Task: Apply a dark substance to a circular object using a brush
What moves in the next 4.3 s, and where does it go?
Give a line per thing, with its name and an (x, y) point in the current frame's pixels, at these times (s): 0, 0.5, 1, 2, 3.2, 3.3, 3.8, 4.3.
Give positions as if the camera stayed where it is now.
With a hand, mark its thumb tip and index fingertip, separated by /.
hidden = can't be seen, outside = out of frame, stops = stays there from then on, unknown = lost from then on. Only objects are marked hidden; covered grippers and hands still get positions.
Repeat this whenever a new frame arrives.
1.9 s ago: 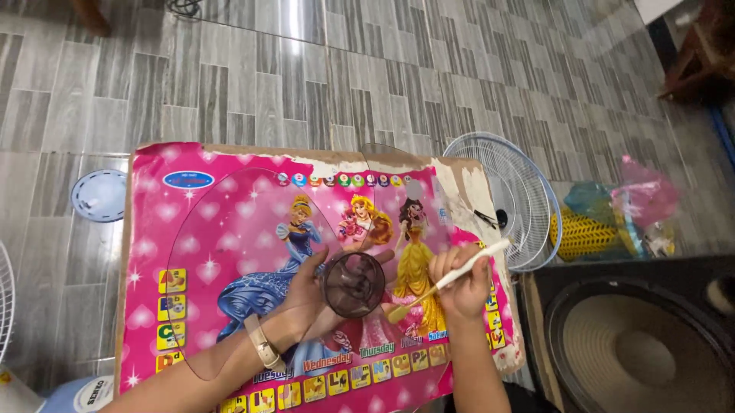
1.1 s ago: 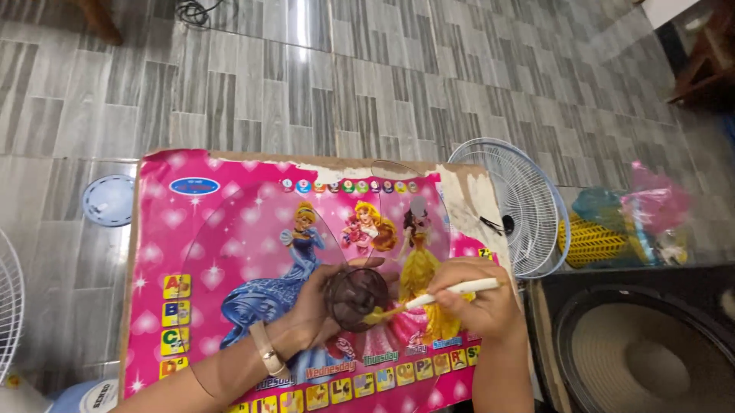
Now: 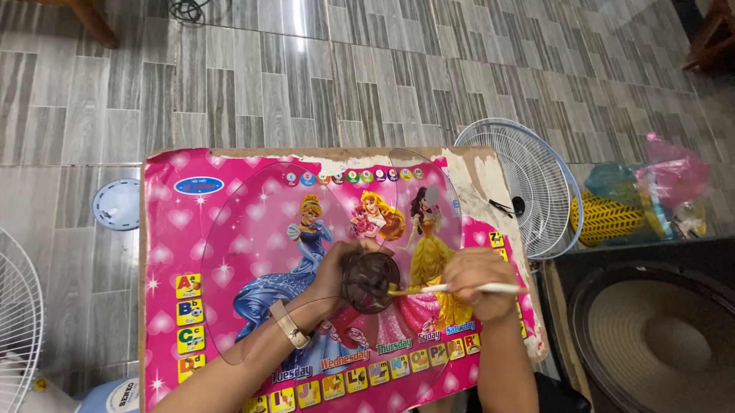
white and yellow toothbrush: (457, 289) (448, 282) (437, 260) (434, 267) (437, 270) (436, 271) (444, 293) (440, 284)
right hand: (466, 295)/(452, 292) (448, 276)/(448, 280) (430, 253)/(423, 263) (426, 256)/(422, 262) (429, 259)/(424, 267) (428, 259)/(425, 267) (431, 279)/(425, 269) (405, 282)/(420, 285)

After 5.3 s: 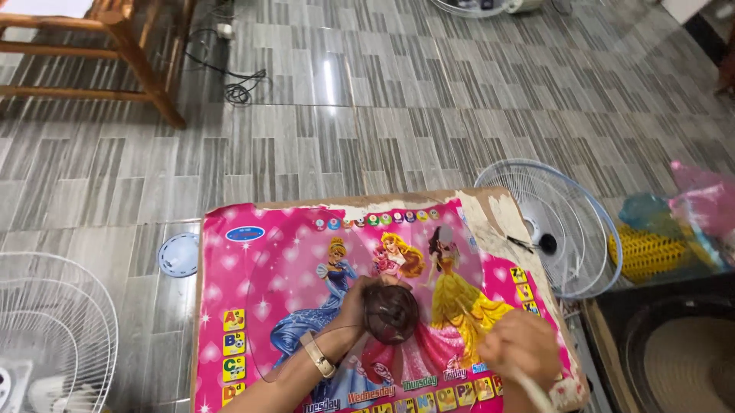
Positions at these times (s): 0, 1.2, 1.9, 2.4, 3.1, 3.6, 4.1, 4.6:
transparent fan blade with dark hub: (389, 313) (398, 315) (386, 294) (393, 293) (400, 310) (400, 310) (403, 316) (410, 318)
white and yellow toothbrush: (523, 381) (502, 312) (471, 323) (458, 328) (481, 296) (471, 304) (463, 285) (461, 285)
left hand: (375, 281)/(403, 285) (383, 281)/(409, 286) (361, 264)/(394, 261) (363, 263)/(393, 258) (378, 269)/(413, 272) (379, 268)/(417, 275) (384, 272)/(420, 283) (391, 276)/(428, 290)
right hand: (476, 332)/(486, 344) (497, 306)/(494, 301) (447, 317)/(452, 314) (434, 320)/(433, 309) (478, 292)/(458, 302) (459, 308)/(445, 318) (460, 282)/(445, 300) (443, 294)/(441, 301)

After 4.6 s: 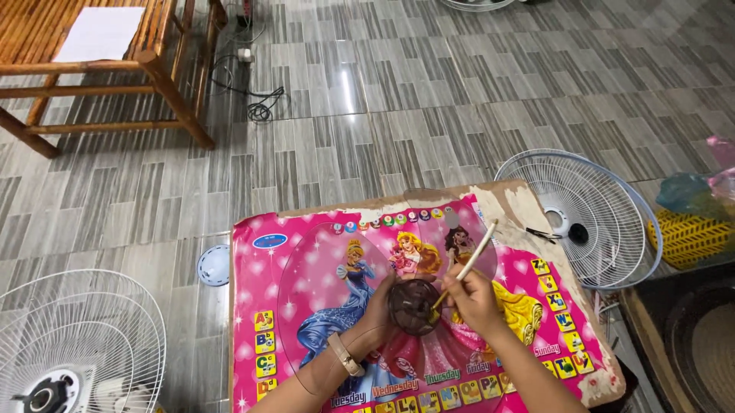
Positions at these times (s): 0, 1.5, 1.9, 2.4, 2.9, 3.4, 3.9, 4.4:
transparent fan blade with dark hub: (415, 306) (410, 300) (410, 298) (412, 299) (412, 298) (407, 302) (390, 286) (429, 305)
white and yellow toothbrush: (464, 271) (481, 274) (478, 319) (486, 279) (479, 315) (536, 272) (531, 296) (558, 293)
left hand: (392, 267)/(430, 278) (389, 260)/(428, 268) (388, 258)/(428, 266) (387, 259)/(427, 265) (388, 259)/(429, 266) (380, 264)/(422, 263) (356, 252)/(397, 239) (401, 300)/(425, 249)
right hand: (446, 280)/(445, 287) (463, 276)/(470, 271) (448, 301)/(458, 303) (474, 284)/(465, 295) (454, 306)/(454, 310) (532, 270)/(517, 279) (525, 290)/(514, 287) (558, 288)/(526, 297)

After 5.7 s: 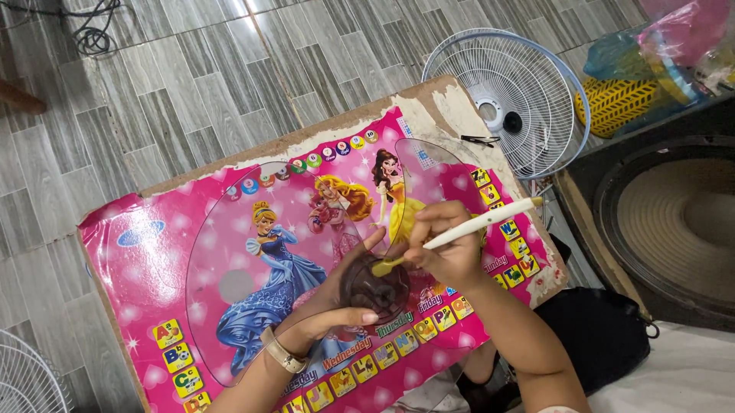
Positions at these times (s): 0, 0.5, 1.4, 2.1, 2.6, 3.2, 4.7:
transparent fan blade with dark hub: (374, 288) (366, 275) (373, 295) (348, 308) (359, 282) (373, 292) (373, 295)
white and yellow toothbrush: (456, 234) (433, 226) (487, 259) (552, 351) (490, 240) (459, 266) (447, 251)
left hand: (373, 321)/(384, 232) (366, 296)/(373, 228) (359, 319)/(389, 257) (325, 361)/(367, 245) (348, 326)/(370, 229) (370, 336)/(383, 254) (370, 338)/(380, 260)
right hand: (407, 253)/(421, 218) (389, 250)/(397, 232) (445, 269)/(439, 259) (515, 373)/(484, 351) (458, 252)/(446, 247) (413, 271)/(417, 266) (409, 262)/(410, 262)

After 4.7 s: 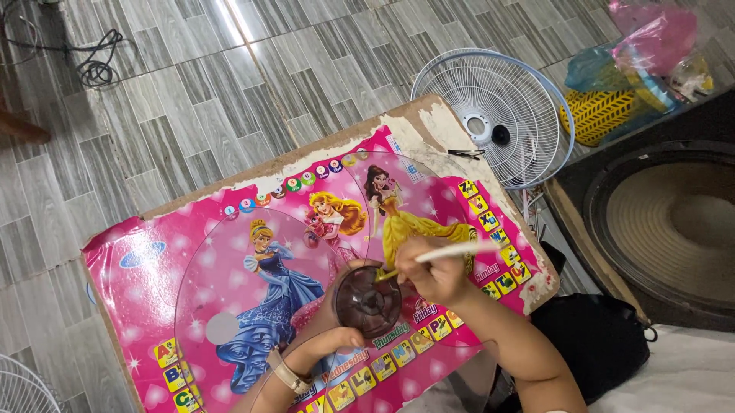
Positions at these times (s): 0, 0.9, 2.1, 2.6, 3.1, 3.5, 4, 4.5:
transparent fan blade with dark hub: (367, 301) (365, 293) (258, 293) (265, 317) (271, 308) (284, 352) (243, 390) outside
white and yellow toothbrush: (438, 255) (465, 247) (698, 305) (489, 331) (445, 347) (472, 358) (403, 398) outside
left hand: (364, 342)/(374, 266) (363, 332)/(368, 257) (249, 359)/(250, 217) (302, 400)/(270, 246) (231, 333)/(291, 246) (269, 384)/(318, 296) outside/(278, 349) outside/(268, 365)
right hand: (402, 266)/(403, 267) (432, 251)/(450, 242) (674, 318)/(694, 305) (473, 359)/(475, 346) (413, 351)/(407, 328) (420, 378)/(401, 359) (382, 402)/(366, 391) outside

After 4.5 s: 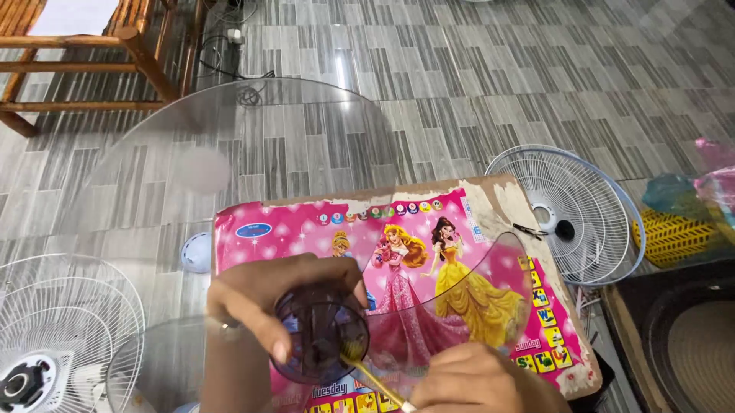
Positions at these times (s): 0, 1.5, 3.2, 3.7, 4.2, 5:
transparent fan blade with dark hub: (320, 335) (355, 303) (360, 320) (339, 338) (372, 293) (375, 311)
white and yellow toothbrush: (408, 405) (459, 351) (425, 409) (484, 411) outside (509, 366)
left hand: (277, 361)/(350, 312) (333, 317)/(388, 259) (329, 385)/(380, 303) (272, 377)/(377, 333) (354, 323)/(392, 253) (369, 328)/(404, 283)
right hand: outside/(426, 412) (447, 380)/(454, 352) outside/(450, 411) unknown

